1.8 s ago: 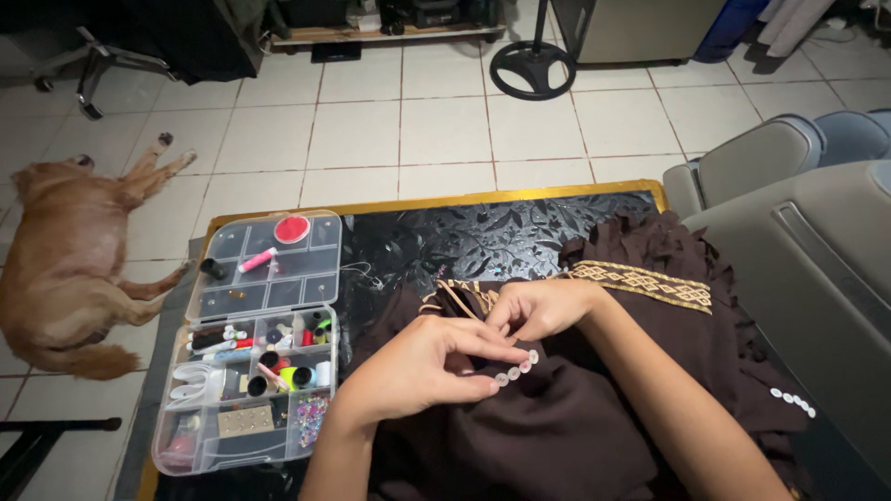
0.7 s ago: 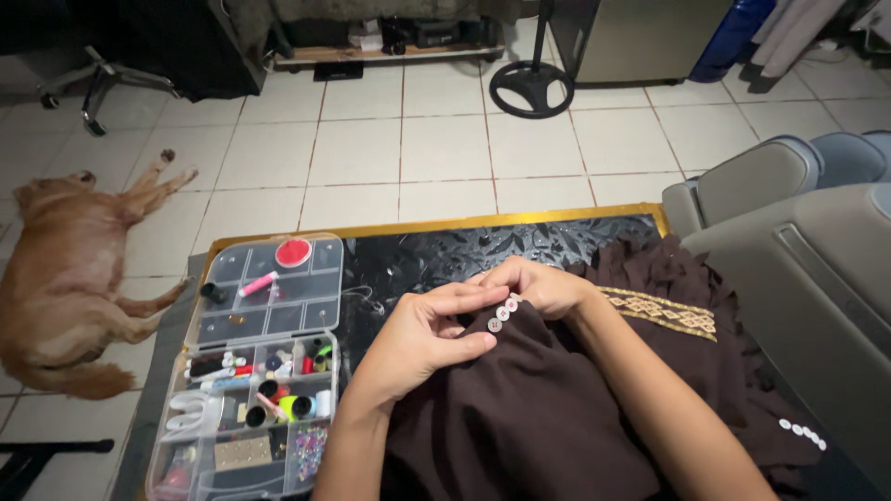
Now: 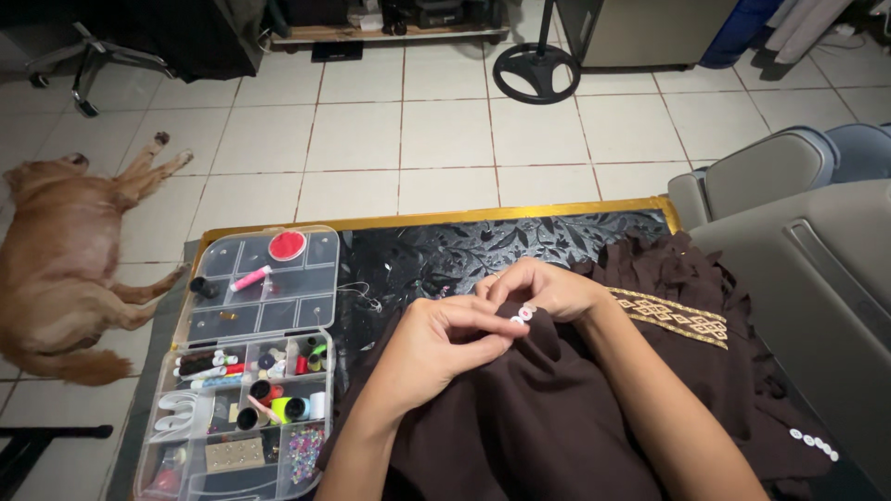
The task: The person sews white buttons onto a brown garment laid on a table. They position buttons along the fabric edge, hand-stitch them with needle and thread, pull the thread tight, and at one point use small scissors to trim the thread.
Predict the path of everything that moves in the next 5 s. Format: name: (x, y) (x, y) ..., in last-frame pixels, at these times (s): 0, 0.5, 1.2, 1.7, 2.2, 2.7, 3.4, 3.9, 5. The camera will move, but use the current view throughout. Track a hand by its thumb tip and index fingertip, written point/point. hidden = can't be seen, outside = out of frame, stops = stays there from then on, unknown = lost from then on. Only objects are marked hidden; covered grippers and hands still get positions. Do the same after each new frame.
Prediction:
brown garment with white buttons: (574, 395) (575, 396) (576, 396) (575, 396) (576, 396) (574, 394) (578, 385) (581, 370) (585, 362)
sewing needle with red thread: hidden hidden hidden hidden hidden hidden (507, 291) (513, 284) outside
left hand: (504, 344)/(519, 327) (510, 355)/(524, 317) (510, 355)/(526, 318) (510, 354)/(525, 317) (512, 350)/(526, 316) (507, 336)/(517, 305) (505, 307)/(516, 280) (513, 300)/(523, 273) (491, 286)/(502, 254)
right hand: (519, 325)/(498, 323) (524, 327)/(510, 327) (523, 331)/(513, 331) (524, 331)/(514, 330) (520, 323)/(510, 319) (511, 275)/(494, 263) (513, 298)/(511, 288) (520, 288)/(519, 278) outside

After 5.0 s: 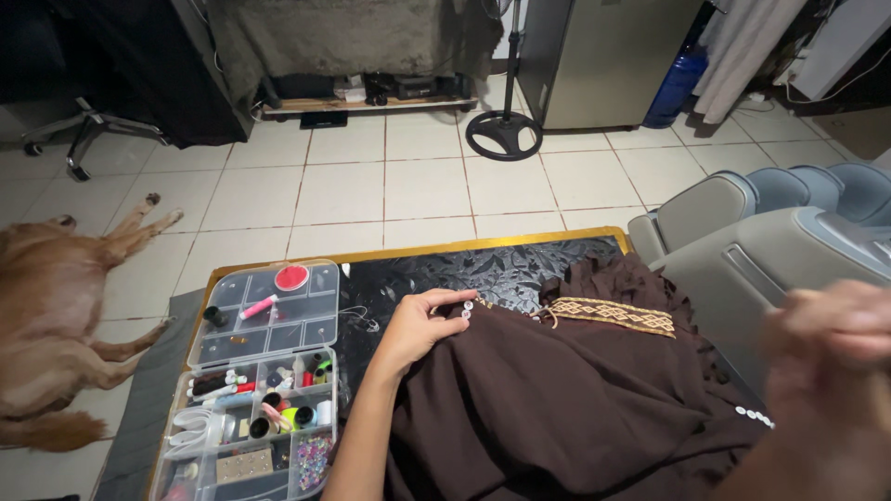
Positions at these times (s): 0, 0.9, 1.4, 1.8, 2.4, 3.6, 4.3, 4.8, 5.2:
sewing needle with red thread: (770, 327) hidden hidden (533, 307) (473, 311) hidden hidden (479, 289) (499, 246)
left hand: (465, 325)/(475, 295) (468, 330)/(453, 274) (468, 343)/(475, 282) (468, 335)/(481, 302) (465, 340)/(477, 298) (484, 377)/(509, 325) (493, 401)/(526, 351) (492, 400)/(524, 346) (485, 394)/(515, 343)

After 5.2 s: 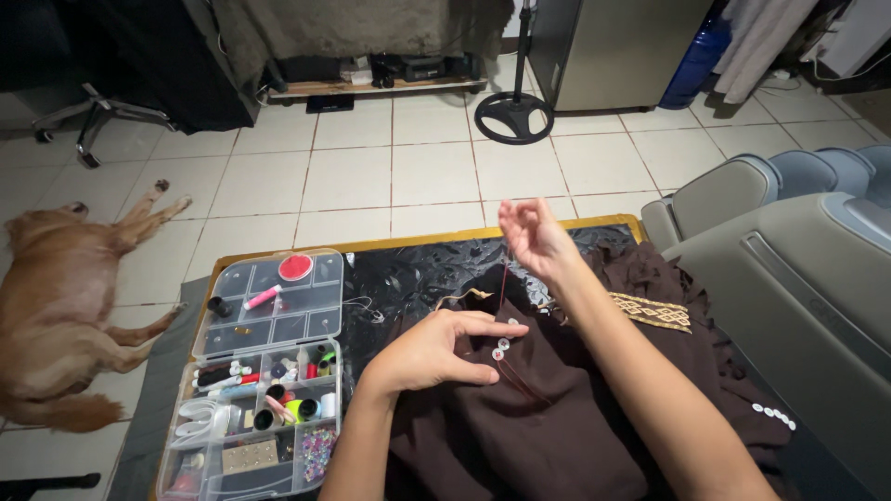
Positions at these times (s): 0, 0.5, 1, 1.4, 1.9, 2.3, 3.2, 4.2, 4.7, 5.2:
brown garment with white buttons: (567, 395) (566, 397) (568, 398) (569, 397) (569, 398) (560, 407) (514, 394) (511, 383) (517, 380) (528, 380)
sewing needle with red thread: (507, 231) (559, 180) (583, 189) (584, 190) (581, 190) (541, 217) (419, 298) (428, 284) (441, 265) (463, 249)
left hand: (491, 383)/(523, 332) (490, 403)/(531, 350) (490, 413)/(535, 358) (490, 416)/(537, 347) (487, 425)/(542, 350) (492, 397)/(525, 310) (244, 349)/(248, 352) (242, 350)/(245, 353) (254, 340)/(256, 333) (463, 357)/(466, 349)
right hand: (520, 204)/(518, 209) (557, 178)/(561, 180) (582, 190)/(591, 188) (579, 193)/(587, 190) (576, 188)/(583, 187) (480, 262)/(473, 277) (425, 297)/(424, 309) (431, 283)/(431, 293) (442, 264)/(440, 275) (466, 252)/(461, 260)

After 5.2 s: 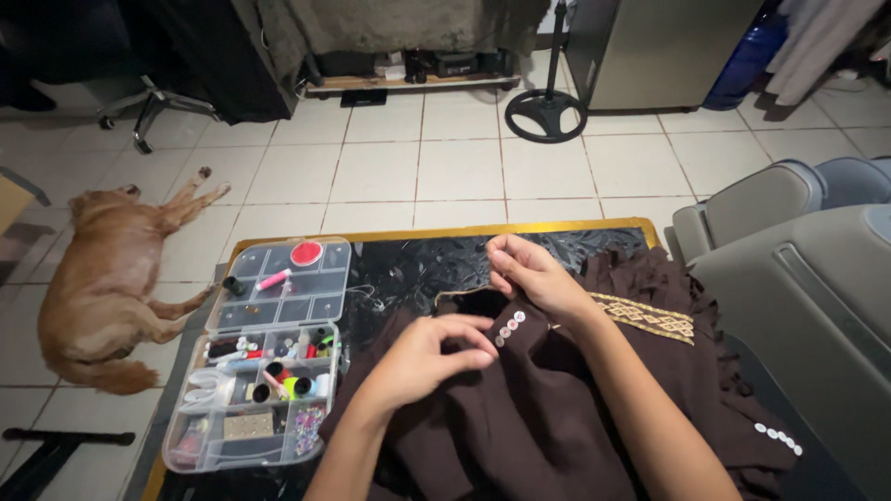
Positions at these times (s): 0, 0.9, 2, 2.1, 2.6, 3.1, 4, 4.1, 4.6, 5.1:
brown garment with white buttons: (550, 390) (566, 394) (572, 400) (573, 401) (575, 403) (579, 403) (597, 414) (572, 404) (559, 420) (562, 427)
sewing needle with red thread: (491, 250) (517, 246) (526, 344) (530, 346) hidden hidden (508, 357) (503, 357) (505, 359) (503, 351)
left hand: (484, 360)/(488, 352) (519, 373)/(513, 351) (523, 395)/(539, 380) (521, 400)/(540, 382) (523, 412)/(540, 394) (527, 423)/(547, 405) (592, 446)/(590, 437) (620, 464)/(618, 459) (617, 469)/(620, 465) (495, 403)/(493, 393)
right hand: (494, 254)/(489, 261) (522, 250)/(517, 256) (524, 354)/(518, 355) (527, 359)/(521, 361) (525, 373)/(525, 374) (531, 391)/(529, 390) (508, 363)/(511, 366) (507, 363)/(508, 364) (505, 368)/(507, 370) (504, 357)/(504, 357)

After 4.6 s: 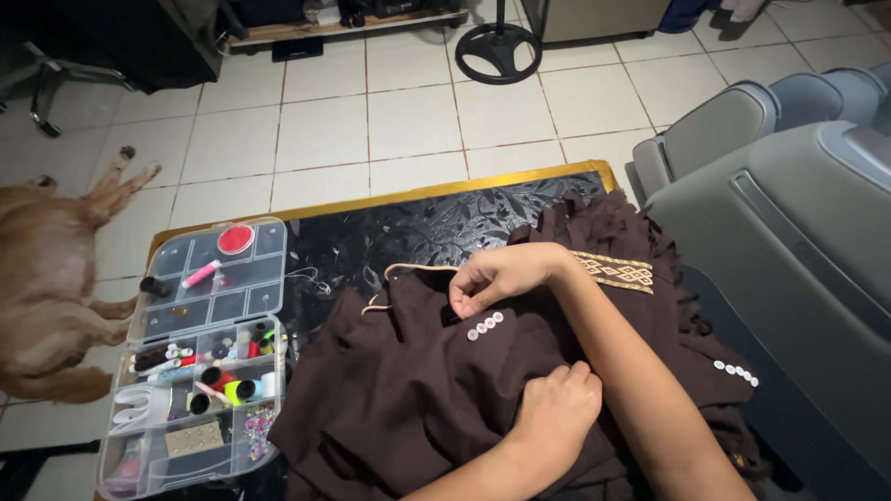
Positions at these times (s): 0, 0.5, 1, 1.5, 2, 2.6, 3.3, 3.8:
brown garment with white buttons: (522, 362) (523, 369) (526, 367) (530, 370) (533, 376) stops
sewing needle with red thread: (464, 310) (461, 302) (468, 308) (478, 320) (480, 331) (484, 334) hidden hidden
left hand: (580, 400)/(583, 396) (453, 355)/(451, 345) (476, 355)/(480, 348) (474, 356)/(485, 351) (478, 366)/(492, 356) (477, 374)/(493, 362) stops
right hand: (464, 319)/(467, 321) (463, 308)/(463, 308) (470, 314)/(471, 313) (479, 327)/(481, 324) (484, 339)/(477, 339) (488, 344)/(479, 346) stops

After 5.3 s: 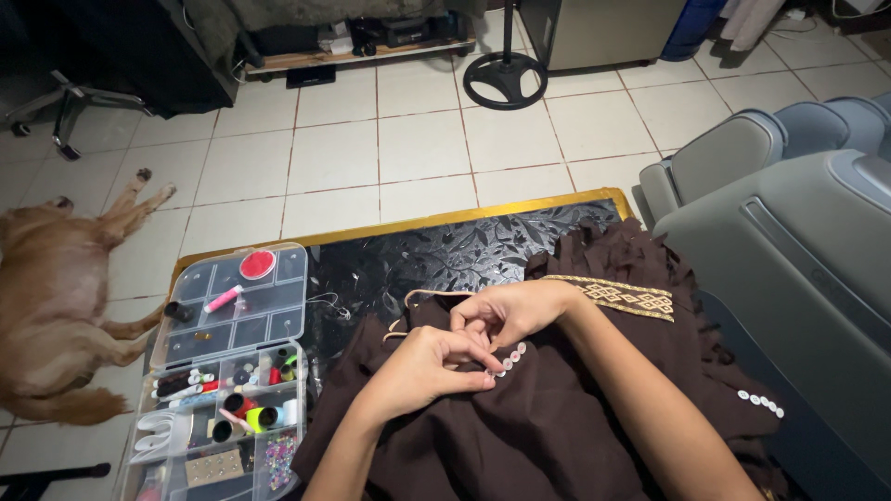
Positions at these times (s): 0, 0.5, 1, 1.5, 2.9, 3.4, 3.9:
sewing needle with red thread: hidden hidden (475, 366) (556, 368) (577, 315) (503, 294) (776, 340)
left hand: (488, 383)/(497, 370) (477, 366)/(487, 350) (488, 360)/(491, 347) (482, 336)/(485, 322) (458, 327)/(460, 312) (454, 329)/(454, 318) (457, 335)/(457, 319)
right hand: (489, 360)/(468, 351) (490, 366)/(481, 351) (484, 369)/(483, 364) (606, 368)/(599, 377) (589, 314)/(584, 321) (515, 301)/(507, 304) (799, 346)/(781, 343)

